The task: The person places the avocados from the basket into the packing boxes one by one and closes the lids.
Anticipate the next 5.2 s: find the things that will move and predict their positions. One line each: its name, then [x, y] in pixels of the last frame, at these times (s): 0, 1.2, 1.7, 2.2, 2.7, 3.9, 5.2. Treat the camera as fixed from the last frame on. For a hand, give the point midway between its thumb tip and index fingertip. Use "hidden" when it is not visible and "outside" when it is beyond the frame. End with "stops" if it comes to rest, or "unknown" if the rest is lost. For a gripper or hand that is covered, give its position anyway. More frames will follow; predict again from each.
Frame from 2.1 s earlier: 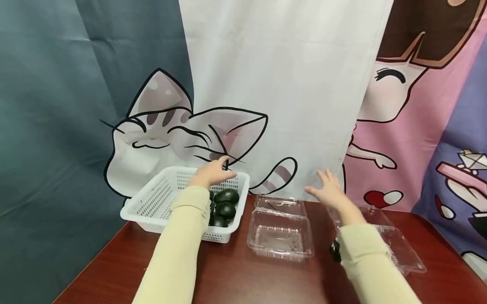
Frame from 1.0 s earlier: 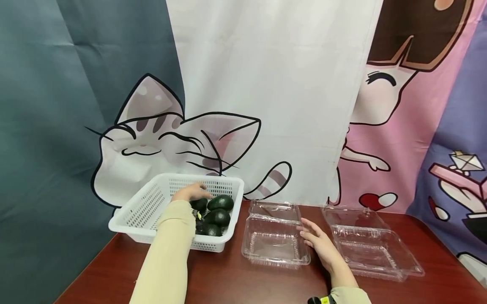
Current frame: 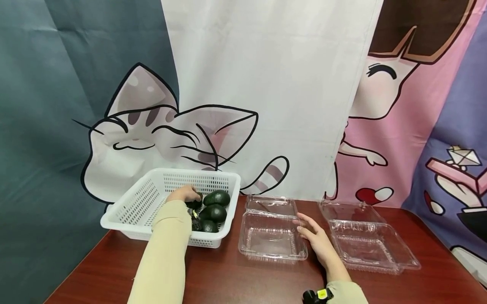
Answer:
dark green avocado: [194, 201] [196, 193] [205, 181] [213, 177] [220, 171] [253, 187] [262, 199]
left hand: [196, 198] [197, 192] [206, 181] [213, 177] [221, 172] [255, 189] [264, 200]

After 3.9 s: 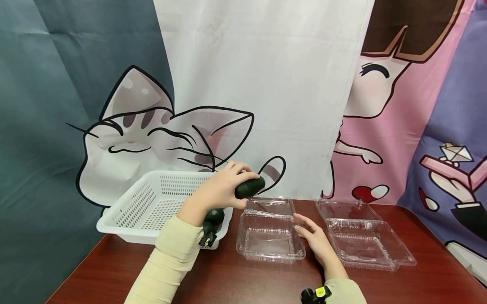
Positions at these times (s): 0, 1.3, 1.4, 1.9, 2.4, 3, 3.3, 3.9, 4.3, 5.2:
dark green avocado: [250, 187] [259, 199] [258, 198] [256, 204] [260, 209] [262, 215] [264, 216] [268, 221] [268, 225] [269, 236]
left hand: [251, 189] [261, 200] [260, 200] [258, 205] [262, 211] [264, 216] [265, 217] [269, 222] [269, 226] [271, 237]

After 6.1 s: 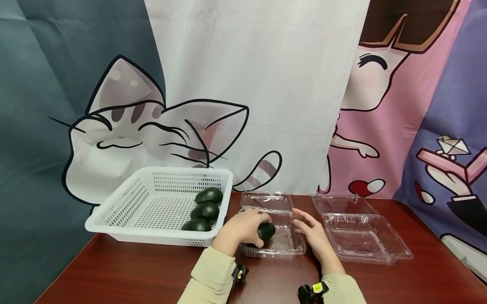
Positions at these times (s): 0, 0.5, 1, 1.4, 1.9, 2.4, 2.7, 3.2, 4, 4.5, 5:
left hand: [266, 235] [264, 238] [265, 238] [263, 237] [264, 235] [243, 192] [209, 181] [203, 193] [212, 194] stops

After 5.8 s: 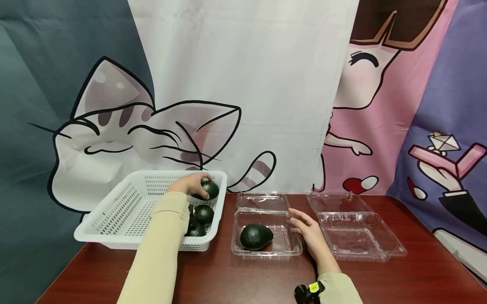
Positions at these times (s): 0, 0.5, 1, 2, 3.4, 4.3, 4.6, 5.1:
dark green avocado: [208, 190] [210, 179] [219, 174] [245, 182] [269, 194] [280, 220] [281, 227] [283, 234]
left hand: [209, 190] [211, 178] [221, 175] [247, 183] [271, 196] [280, 223] [281, 230] [282, 236]

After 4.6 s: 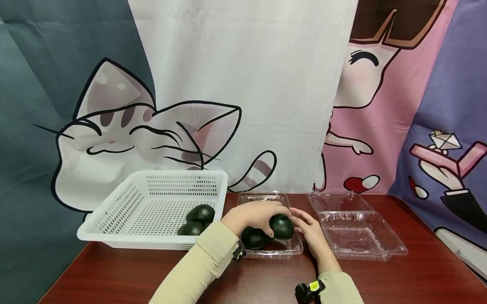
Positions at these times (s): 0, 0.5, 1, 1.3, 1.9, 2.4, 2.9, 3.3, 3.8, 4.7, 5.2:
dark green avocado: [282, 226] [284, 234] [284, 237] [283, 237] [282, 236] [278, 236] stops
clear plastic clamshell box: [270, 238] [270, 238] [270, 238] [270, 238] [270, 238] [270, 238] [270, 238] [264, 230] [263, 226] [261, 228] [264, 235]
left hand: [282, 229] [282, 235] [282, 240] [281, 239] [282, 238] [273, 220] [251, 203] [253, 207] [251, 203] [245, 182] [262, 230]
right hand: [291, 214] [292, 215] [292, 215] [292, 215] [292, 214] [293, 213] [297, 213] [298, 212] [300, 211] [298, 212] [303, 210]

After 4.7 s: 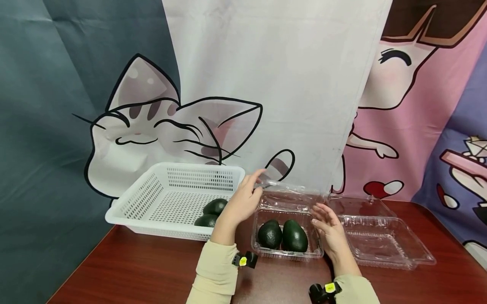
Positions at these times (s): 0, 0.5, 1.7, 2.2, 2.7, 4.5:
clear plastic clamshell box: [288, 222] [289, 231] [281, 207] [282, 207] [281, 206] [269, 195]
left hand: [263, 179] [277, 228] [277, 211] [275, 215] [275, 214] [267, 207]
right hand: [315, 213] [320, 211] [312, 223] [309, 225] [309, 226] unknown

